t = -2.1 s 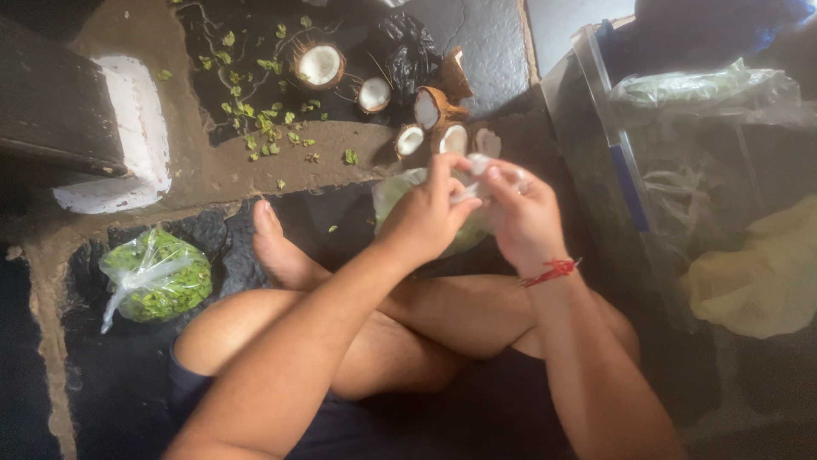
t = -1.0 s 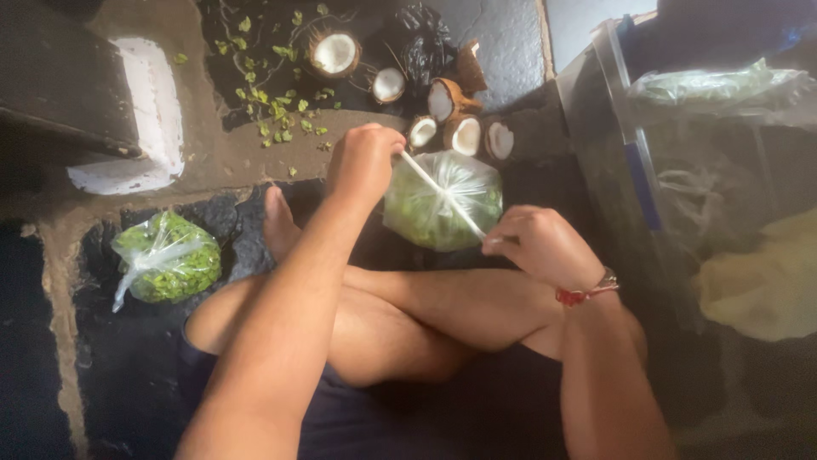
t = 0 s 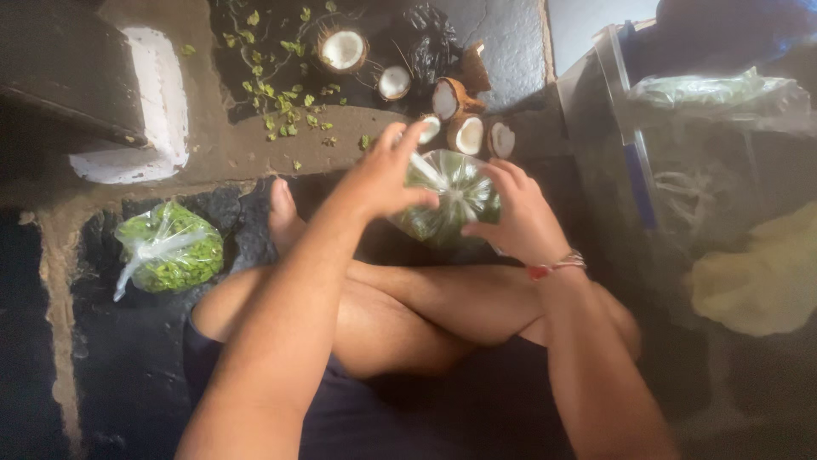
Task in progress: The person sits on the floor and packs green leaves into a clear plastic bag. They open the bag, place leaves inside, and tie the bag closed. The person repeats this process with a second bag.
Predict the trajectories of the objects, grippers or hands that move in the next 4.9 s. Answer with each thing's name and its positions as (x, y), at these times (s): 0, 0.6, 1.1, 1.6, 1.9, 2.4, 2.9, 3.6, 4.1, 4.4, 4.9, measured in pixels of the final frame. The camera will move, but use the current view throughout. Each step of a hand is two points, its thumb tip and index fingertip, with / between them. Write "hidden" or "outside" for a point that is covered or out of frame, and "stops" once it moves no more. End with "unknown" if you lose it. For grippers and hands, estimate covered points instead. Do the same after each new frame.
left hand: (432, 198)/(422, 123) (417, 227)/(448, 157) (420, 226)/(448, 160) (420, 232)/(444, 162) (419, 233)/(441, 165) (418, 233)/(439, 166) (417, 232)/(439, 167) (423, 242)/(439, 167) (430, 186)/(424, 179) (437, 169)/(427, 167) (410, 155)/(414, 157)
right hand: (466, 233)/(484, 167) (446, 244)/(460, 158) (444, 246)/(455, 163) (445, 240)/(455, 164) (461, 203)/(454, 165) (462, 199)/(453, 167) (461, 199)/(454, 168) (449, 236)/(457, 159) (468, 218)/(475, 215) (467, 206)/(471, 204) (480, 197)/(482, 204)

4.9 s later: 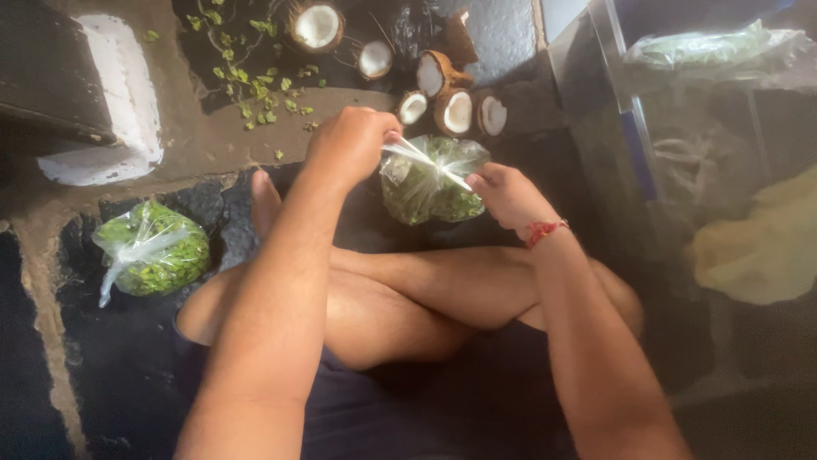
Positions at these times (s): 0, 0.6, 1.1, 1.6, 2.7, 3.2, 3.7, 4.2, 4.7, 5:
clear plastic bag of green vegetables: (433, 180) (441, 182) (415, 211) (442, 209) (435, 206) (439, 208) (435, 209) (434, 197) (450, 206) (377, 145)
left hand: (392, 137)/(397, 139) (412, 175)/(412, 177) (449, 129)/(453, 133) (440, 175)/(442, 164) (440, 162)/(440, 156) (435, 156)/(437, 151) (433, 166)/(433, 167) (410, 165)/(411, 164) (430, 172)/(438, 173) (318, 171)/(321, 151)
right hand: (468, 178)/(471, 185) (477, 159)/(463, 168) (432, 191)/(422, 198) (450, 173)/(449, 177) (439, 171)/(439, 169) (446, 170)/(456, 152) (439, 180)/(452, 163) (463, 190)/(474, 173) (500, 154)/(496, 155) (510, 193)/(508, 193)

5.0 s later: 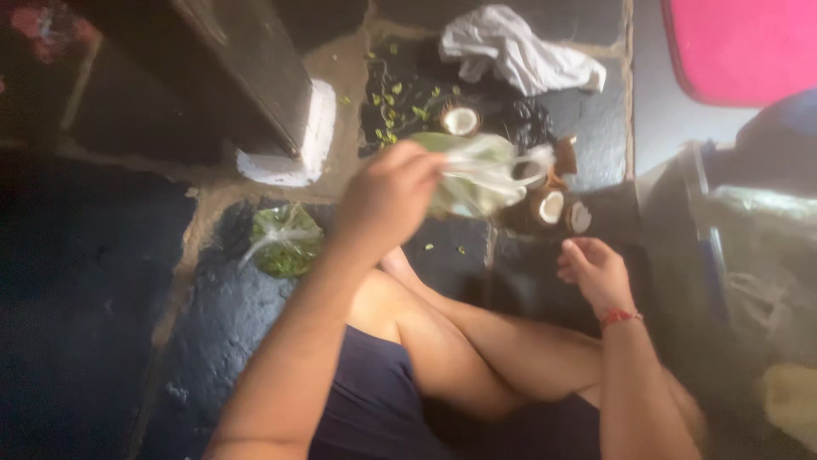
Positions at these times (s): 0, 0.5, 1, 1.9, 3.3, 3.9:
clear plastic bag of green vegetables: (470, 176) (211, 226) (195, 252) stops
yellow plastic bag: (792, 402) (792, 402) (792, 402) (792, 402) outside (587, 195)
left hand: (433, 181)/(440, 166) (177, 230)/(170, 231) (253, 207)/(241, 186) (511, 215)/(501, 198) (522, 202)/(512, 185) (509, 248)/(503, 217)
right hand: (567, 245)/(564, 246) (536, 221)/(539, 222) (532, 230)/(536, 228) (703, 222)/(740, 205) outside (562, 224)/(586, 168)

